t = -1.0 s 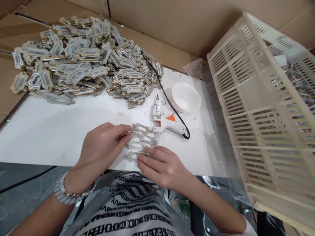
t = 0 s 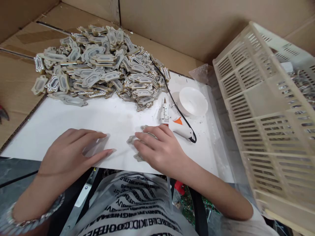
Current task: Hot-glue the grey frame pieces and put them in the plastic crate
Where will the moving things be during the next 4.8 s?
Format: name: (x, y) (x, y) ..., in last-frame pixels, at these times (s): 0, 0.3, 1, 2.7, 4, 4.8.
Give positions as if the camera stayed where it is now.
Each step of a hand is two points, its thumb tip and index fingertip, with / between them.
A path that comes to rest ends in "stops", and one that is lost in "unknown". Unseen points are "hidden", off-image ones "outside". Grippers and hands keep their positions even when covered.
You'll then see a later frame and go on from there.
left hand: (110, 146)/(105, 138) (104, 143)/(104, 138) (102, 138)/(99, 138) (99, 136)/(98, 134) (155, 159)/(157, 147) (143, 153)/(146, 141)
right hand: (138, 144)/(136, 145) (119, 134)/(117, 138) (114, 130)/(110, 134) (148, 147)/(144, 150) (170, 146)/(163, 148) (161, 144)/(155, 147)

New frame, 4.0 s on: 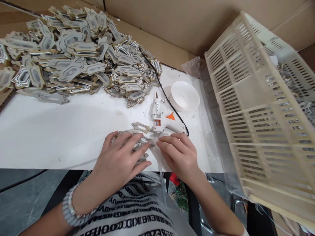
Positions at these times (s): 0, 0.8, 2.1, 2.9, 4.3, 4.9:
left hand: (147, 157)/(149, 144) (134, 151)/(137, 139) (134, 152)/(138, 141) (74, 150)/(76, 137) (131, 158)/(138, 152) (141, 143)/(140, 132)
right hand: (161, 143)/(155, 146) (152, 141)/(147, 145) (155, 148)/(148, 144) (160, 145)/(156, 140) (148, 158)/(139, 156) (148, 125)/(146, 126)

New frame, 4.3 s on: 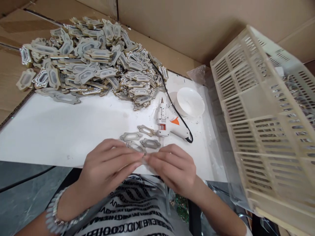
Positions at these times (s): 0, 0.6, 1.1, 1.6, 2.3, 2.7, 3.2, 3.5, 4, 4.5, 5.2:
white hot glue gun: (168, 124) (168, 124) (168, 124) (168, 124) (168, 124) (168, 124) (163, 120) (162, 119) (234, 85) (202, 94) (188, 116)
grey frame piece: (146, 130) (146, 130) (146, 130) (146, 130) (146, 130) (150, 125) (148, 123) (158, 95) (162, 94) (166, 108) (145, 67)
left hand: (137, 159)/(144, 154) (146, 146)/(146, 135) (143, 147)/(145, 137) (144, 146)/(144, 137) (146, 129)/(145, 126) (149, 125)/(146, 123) (143, 123)/(143, 124) (154, 98)/(155, 97) (160, 97)/(161, 94) (169, 114)/(165, 112) (140, 75)/(131, 82)
right hand: (154, 161)/(145, 158) (154, 128)/(151, 129) (151, 129)/(149, 132) (152, 130)/(150, 130) (175, 130)/(169, 126) (181, 131)/(175, 127) (180, 131)/(171, 116) (178, 129)/(170, 115) (196, 99)/(194, 93) (174, 107)/(175, 102) (173, 119)/(174, 118)

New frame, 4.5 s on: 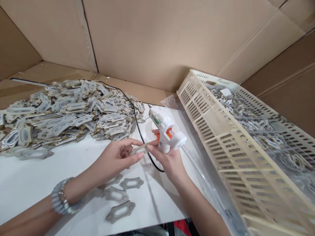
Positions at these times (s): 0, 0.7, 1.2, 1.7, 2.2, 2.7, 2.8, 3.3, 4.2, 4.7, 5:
white hot glue gun: (166, 132) (159, 153) (153, 154) (153, 154) (153, 154) (154, 153) (155, 152) (158, 146) (159, 147) (147, 156) (145, 156)
grey frame piece: (139, 149) (113, 122) (112, 125) (112, 125) (112, 126) (111, 125) (111, 125) (120, 126) (108, 122) (108, 125) (110, 127)
left hand: (144, 153)/(143, 148) (112, 124)/(106, 130) (115, 129)/(110, 135) (114, 130)/(109, 136) (115, 129)/(110, 136) (114, 128)/(108, 134) (114, 128)/(108, 135) (120, 129)/(116, 135) (110, 122)/(106, 123) (110, 124)/(103, 119) (110, 125)/(105, 122)
right hand: (147, 146)/(149, 138) (150, 156)/(150, 156) (146, 158)/(145, 160) (146, 159)/(145, 160) (147, 158)/(146, 159) (146, 157)/(152, 163) (147, 156)/(152, 162) (150, 153)/(149, 156) (148, 155)/(149, 157) (142, 162)/(141, 164) (142, 164)/(140, 165)

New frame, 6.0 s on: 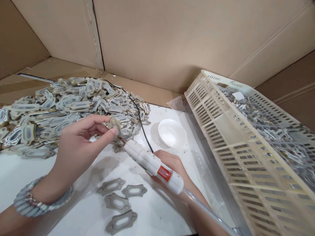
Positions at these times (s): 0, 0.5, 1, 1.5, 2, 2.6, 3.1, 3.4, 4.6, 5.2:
white hot glue gun: (151, 164) (152, 164) (153, 164) (165, 148) (165, 147) (168, 147) (171, 146) (175, 146) (162, 159) (160, 159)
grey frame piece: (115, 128) (114, 128) (112, 129) (103, 114) (97, 115) stops
grey frame piece: (111, 186) (111, 186) (111, 186) (111, 186) (111, 186) (111, 186) (116, 182) (120, 176) (115, 131) (115, 131)
left hand: (116, 130)/(112, 124) (116, 129)/(111, 122) (114, 127)/(108, 121) (106, 116)/(100, 108) (95, 110)/(89, 105) (100, 125)/(94, 121) (100, 179)/(111, 179) (112, 175)/(119, 176) (116, 134)/(117, 136) (117, 135)/(117, 136)
right hand: (149, 170)/(152, 176) (149, 169)/(153, 176) (150, 170)/(153, 176) (155, 157)/(161, 163) (154, 158)/(159, 161) (158, 156)/(166, 162) (158, 155)/(160, 157) (158, 155)/(157, 152) (152, 165)/(152, 167) (152, 164)/(158, 172)

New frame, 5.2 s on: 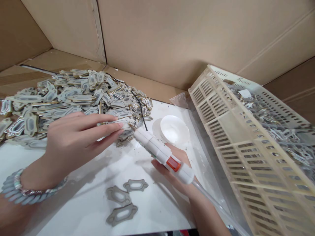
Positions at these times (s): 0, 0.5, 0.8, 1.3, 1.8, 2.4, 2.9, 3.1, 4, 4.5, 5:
white hot glue gun: (162, 154) (163, 154) (166, 149) (184, 143) (181, 152) (190, 145) (179, 153) (172, 160) (166, 160) (165, 160) (167, 157)
grey frame piece: (117, 124) (117, 123) (120, 125) (145, 156) (144, 169) (141, 169) (112, 125) (112, 128) (111, 131) stops
left hand: (119, 128)/(119, 129) (117, 129)/(117, 129) (119, 131)/(120, 130) (143, 159)/(137, 146) (147, 154)/(150, 160) (140, 159)/(153, 148) (119, 128)/(108, 118) (119, 130)/(108, 123) (121, 133)/(109, 126) (120, 134)/(110, 127) (120, 131)/(108, 125)
right hand: (154, 159)/(160, 167) (154, 159)/(157, 164) (156, 156)/(157, 159) (151, 163)/(156, 153) (150, 171)/(151, 170) (162, 163)/(162, 155) (154, 168)/(153, 163) (151, 171)/(156, 172) (147, 169)/(156, 174) (146, 168)/(156, 173) (149, 165)/(159, 170)

